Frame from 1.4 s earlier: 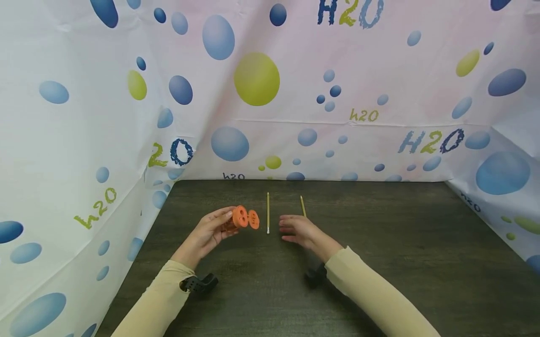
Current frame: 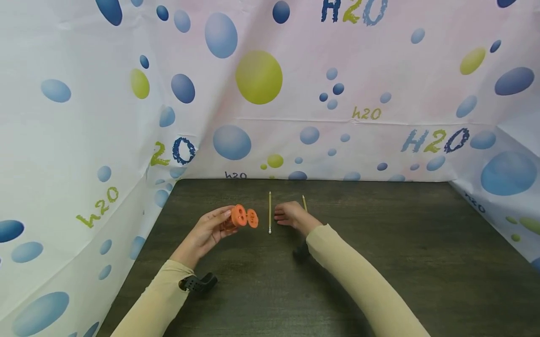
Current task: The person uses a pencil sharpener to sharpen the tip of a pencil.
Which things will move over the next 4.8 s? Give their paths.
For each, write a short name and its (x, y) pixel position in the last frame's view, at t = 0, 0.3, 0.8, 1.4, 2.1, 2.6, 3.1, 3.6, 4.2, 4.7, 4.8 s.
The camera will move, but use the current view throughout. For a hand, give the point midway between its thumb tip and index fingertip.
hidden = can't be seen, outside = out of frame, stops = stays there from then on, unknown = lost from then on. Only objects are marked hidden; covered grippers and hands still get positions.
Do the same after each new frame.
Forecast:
orange pencil sharpener with flip lid: (238, 217) (239, 216) (239, 214) (244, 215) (243, 217) (240, 209) (237, 210) (235, 211) (232, 207) stops
left hand: (234, 209) (235, 209) (235, 207) (239, 207) (239, 209) (236, 203) (234, 202) (231, 204) (226, 200) stops
right hand: (276, 208) (276, 207) (272, 209) (268, 212) (269, 215) (270, 209) (270, 206) stops

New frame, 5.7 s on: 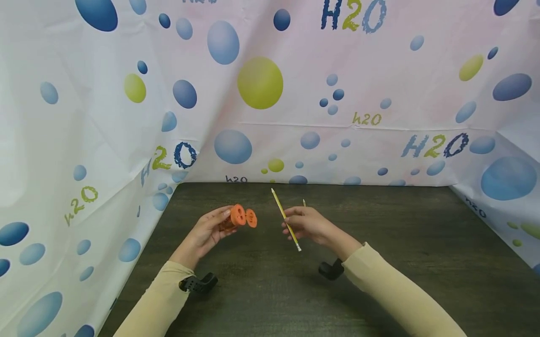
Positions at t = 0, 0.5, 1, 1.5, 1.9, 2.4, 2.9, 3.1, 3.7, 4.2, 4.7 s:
orange pencil sharpener with flip lid: (237, 217) (241, 218) (246, 217) (248, 219) (254, 223) (258, 225) (263, 229) (265, 230) (268, 231) stops
yellow pencil with white eraser: (286, 219) (298, 222) (304, 222) (304, 222) (302, 225) (299, 228) (297, 232) (297, 231) (292, 227) (290, 228) (293, 232)
left hand: (233, 209) (236, 210) (240, 210) (243, 212) (250, 216) (255, 219) (260, 222) (261, 222) (265, 224) stops
right hand: (284, 217) (296, 221) (304, 223) (306, 225) (304, 228) (301, 232) (300, 235) (299, 234) (293, 229) (291, 229) (292, 235)

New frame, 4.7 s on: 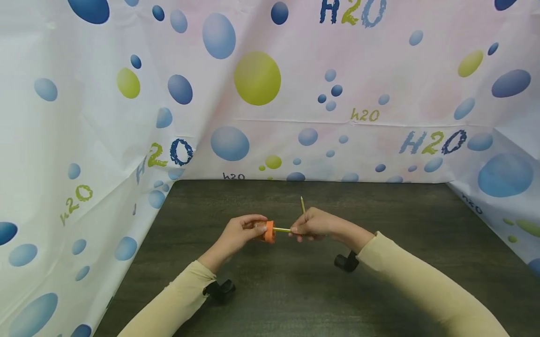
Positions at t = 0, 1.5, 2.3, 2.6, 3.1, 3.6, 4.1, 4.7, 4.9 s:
orange pencil sharpener with flip lid: (267, 230) (267, 225) (266, 224) (265, 224) (268, 229) (269, 222) (270, 224) (267, 219) (267, 219)
yellow pencil with white eraser: (290, 230) (288, 218) (290, 220) (289, 220) (292, 228) (292, 216) (294, 222) (290, 214) (288, 214)
right hand: (289, 233) (293, 219) (289, 224) (294, 219) (292, 231) (294, 219) (296, 226) (292, 214) (297, 214)

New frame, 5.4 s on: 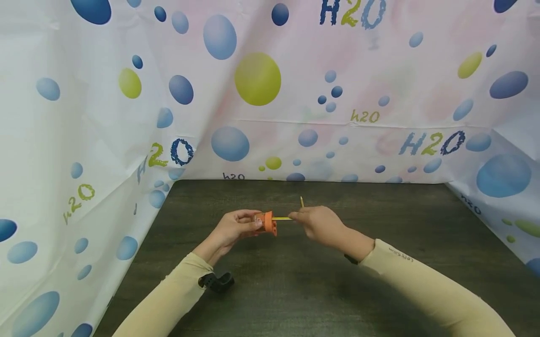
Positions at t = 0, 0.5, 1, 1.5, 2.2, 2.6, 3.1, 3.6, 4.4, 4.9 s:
right hand: (293, 220) (292, 223) (302, 216) (300, 230) (295, 227) (293, 221) (297, 216) (294, 226) (292, 231) (292, 218)

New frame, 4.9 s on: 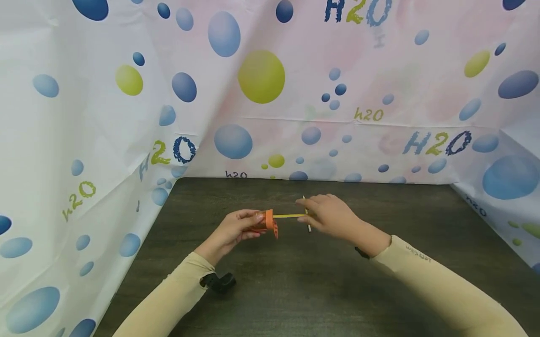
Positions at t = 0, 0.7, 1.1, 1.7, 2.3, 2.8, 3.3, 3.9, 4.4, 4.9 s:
right hand: (296, 216) (301, 227) (294, 212) (294, 224) (295, 213) (293, 227) (297, 214) (290, 222) (297, 214) (293, 223)

